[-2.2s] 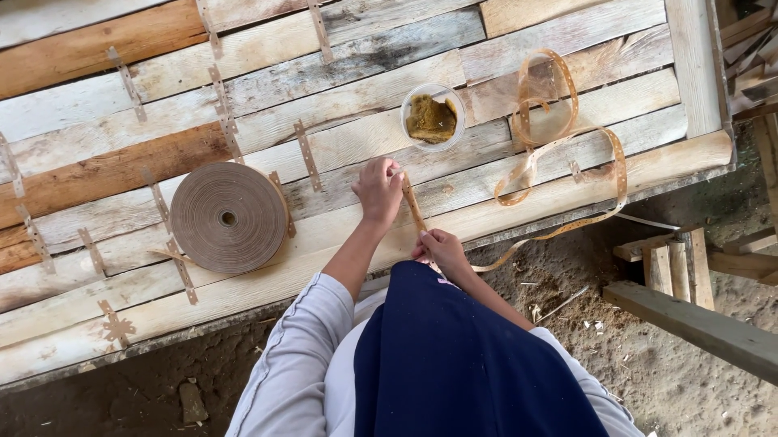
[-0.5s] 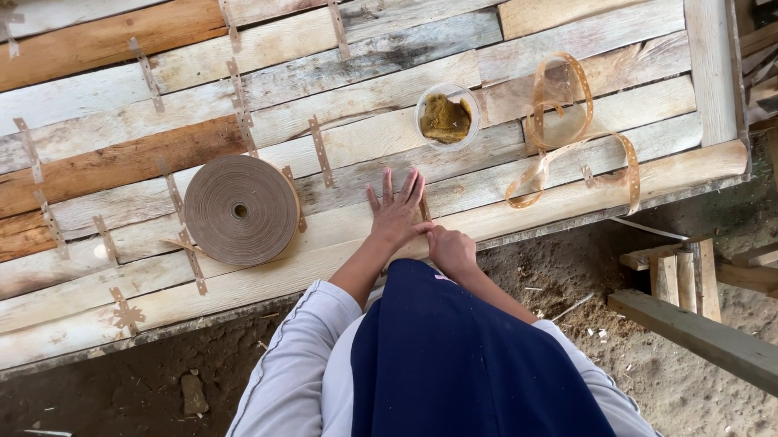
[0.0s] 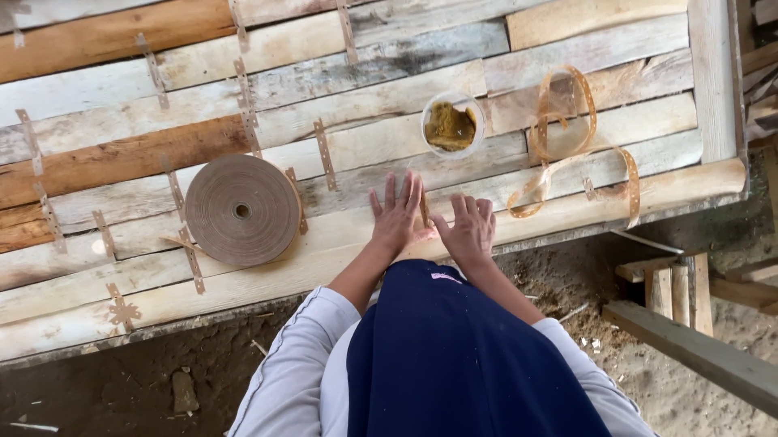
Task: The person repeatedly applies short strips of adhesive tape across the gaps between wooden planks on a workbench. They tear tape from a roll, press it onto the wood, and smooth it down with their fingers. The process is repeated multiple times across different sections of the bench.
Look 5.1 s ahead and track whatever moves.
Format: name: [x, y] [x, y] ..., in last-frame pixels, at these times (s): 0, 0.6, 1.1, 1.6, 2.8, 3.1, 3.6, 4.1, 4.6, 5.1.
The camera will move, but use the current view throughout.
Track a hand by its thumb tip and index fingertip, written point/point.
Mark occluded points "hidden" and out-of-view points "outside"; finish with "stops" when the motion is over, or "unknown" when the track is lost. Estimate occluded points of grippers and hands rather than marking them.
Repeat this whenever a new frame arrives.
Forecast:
left hand: [431, 234]/[419, 180] [433, 236]/[412, 180] [435, 239]/[416, 180] [438, 228]/[424, 185] [444, 170]/[450, 172] [455, 153]/[457, 152] [440, 146]/[446, 157] [444, 150]/[453, 169] [446, 190]/[460, 192] [502, 214]/[512, 205]
right hand: [433, 221]/[451, 201] [418, 181]/[457, 167] [420, 215]/[455, 189] [430, 246]/[458, 224] [517, 121]/[511, 91] [459, 128]/[467, 130] [466, 146]/[445, 126] [457, 162]/[430, 126] [459, 163]/[439, 119] [513, 166]/[517, 147]

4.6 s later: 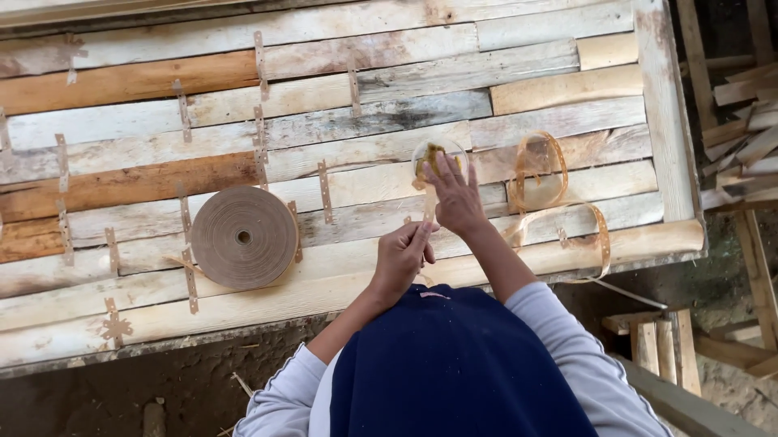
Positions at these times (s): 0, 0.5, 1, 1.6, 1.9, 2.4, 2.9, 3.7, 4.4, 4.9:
long perforated brown tape strip: [547, 210] [561, 210] [614, 198] [602, 202] [591, 201] [586, 204] [587, 204] [590, 201] stops
left hand: [425, 224]/[438, 227] [475, 248]/[485, 241] [549, 235]/[551, 222] [534, 199]/[528, 196] [509, 185]/[505, 181] [509, 172]/[506, 168] [507, 173]/[501, 170] [516, 187]/[517, 169] [514, 192]/[511, 172] [519, 208]/[510, 174]
right hand: [443, 204]/[425, 164] [493, 209]/[497, 192] [574, 199]/[541, 215] [544, 234]/[537, 241] [513, 229]/[507, 235] [510, 230]/[505, 234] [511, 230]/[506, 234] [516, 220]/[510, 233] [510, 225]/[508, 238] [510, 225]/[511, 239]

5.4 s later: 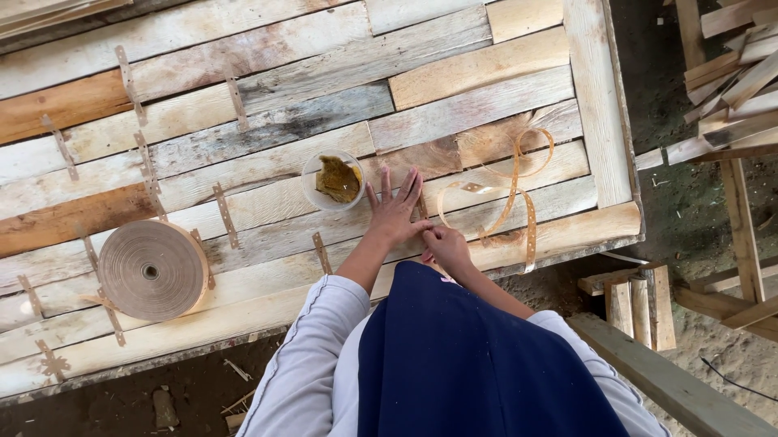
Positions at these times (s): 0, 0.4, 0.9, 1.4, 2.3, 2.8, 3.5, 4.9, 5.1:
long perforated brown tape strip: [512, 194] [512, 197] [516, 170] [524, 179] stops
left hand: [433, 227]/[420, 178] [434, 232]/[422, 177] [431, 232]/[420, 176] [433, 229]/[411, 173] [435, 234]/[417, 174] [427, 212]/[413, 173] [427, 213]/[414, 172] [421, 201]/[425, 174] [419, 199]/[420, 173]
right hand: [425, 235]/[424, 247] [426, 233]/[427, 238] [435, 181]/[439, 173] [418, 197]/[440, 171] [424, 217]/[440, 186] [428, 238]/[440, 210] [419, 182]/[431, 166] [426, 222]/[443, 208] [425, 220]/[441, 206]

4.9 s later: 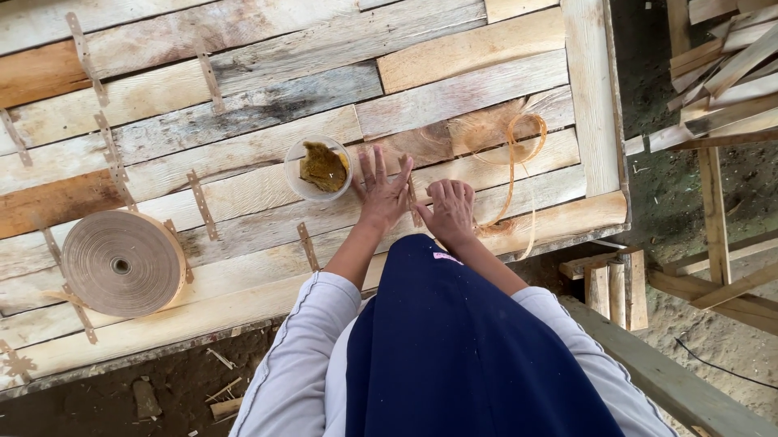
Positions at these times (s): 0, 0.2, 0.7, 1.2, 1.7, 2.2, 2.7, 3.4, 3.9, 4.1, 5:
long perforated brown tape strip: [513, 168] [513, 168] [513, 168] [506, 165] [491, 173] [487, 174] [481, 181] [478, 187] [505, 166] [506, 166] [502, 152]
clear plastic cup with yellow-brown sponge: [319, 168] [319, 168] [319, 168] [319, 168] [319, 168] [319, 168] [324, 159] [343, 188] [357, 210] [339, 208] [329, 217]
left hand: [410, 187]/[414, 159] [407, 185]/[408, 158] [413, 190]/[411, 156] [454, 239]/[468, 240] [330, 244]/[342, 250] [297, 192]/[305, 202] [273, 187]/[286, 206] [319, 213]/[333, 198] [410, 235]/[404, 203] [393, 228]/[371, 200] [338, 127]/[341, 96]
right hand: [415, 208]/[432, 194] [413, 206]/[430, 192] [439, 217]/[455, 213] [492, 202]/[480, 186] [400, 155]/[399, 141] [315, 198]/[286, 178] [312, 199]/[304, 169] [349, 232]/[347, 218] [438, 183]/[446, 164] [449, 190]/[447, 176] [368, 150]/[374, 127]

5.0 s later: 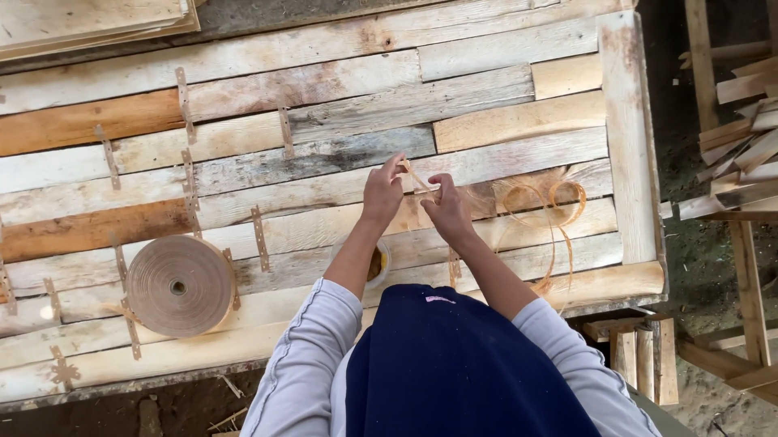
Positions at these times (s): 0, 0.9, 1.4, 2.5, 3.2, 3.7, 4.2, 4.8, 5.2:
left hand: [398, 181]/[404, 155] [404, 183]/[409, 148] [410, 149]/[398, 127] [410, 146]/[403, 145] [410, 147]/[402, 142] [401, 157]/[408, 148] [412, 172]/[414, 148] [414, 176]/[413, 150] [418, 186]/[412, 151]
right hand: [423, 204]/[431, 184] [414, 188]/[414, 159] [407, 182]/[416, 149] [416, 204]/[414, 210] [415, 206]/[414, 211] [417, 201]/[412, 211] [416, 205]/[413, 214] stops

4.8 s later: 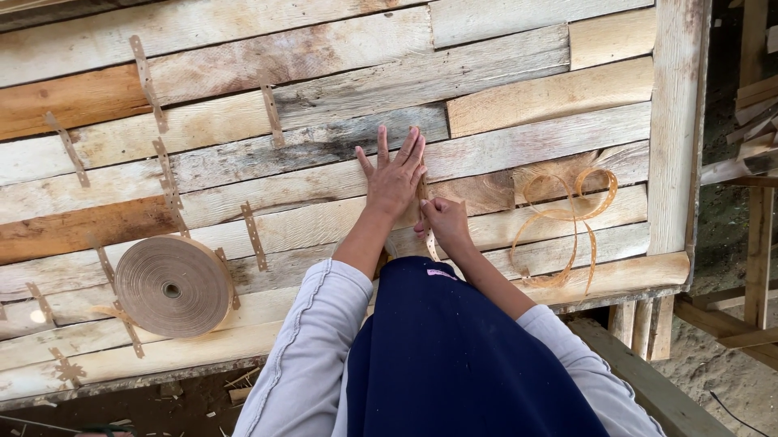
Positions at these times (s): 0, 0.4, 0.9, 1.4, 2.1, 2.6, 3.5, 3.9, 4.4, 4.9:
long perforated brown tape strip: [565, 216] [564, 216] [564, 216] [564, 217] [579, 211] [566, 214] [566, 214] [566, 214] [569, 238] [552, 231]
left hand: [424, 169]/[423, 138] [429, 181]/[422, 140] [432, 200]/[423, 140] [431, 204]/[422, 141] [436, 198]/[412, 132] [433, 201]/[406, 132] [428, 200]/[406, 132] [438, 206]/[410, 133] [444, 215]/[481, 240] [367, 300]/[380, 306]
right hand: [414, 202]/[417, 216] [420, 203]/[420, 220] [420, 206]/[421, 221] [420, 208]/[421, 223] [534, 95]/[567, 89] [408, 137]/[448, 114] [418, 181]/[445, 147] [419, 202]/[449, 170] [458, 234]/[456, 237] [428, 201]/[430, 189]

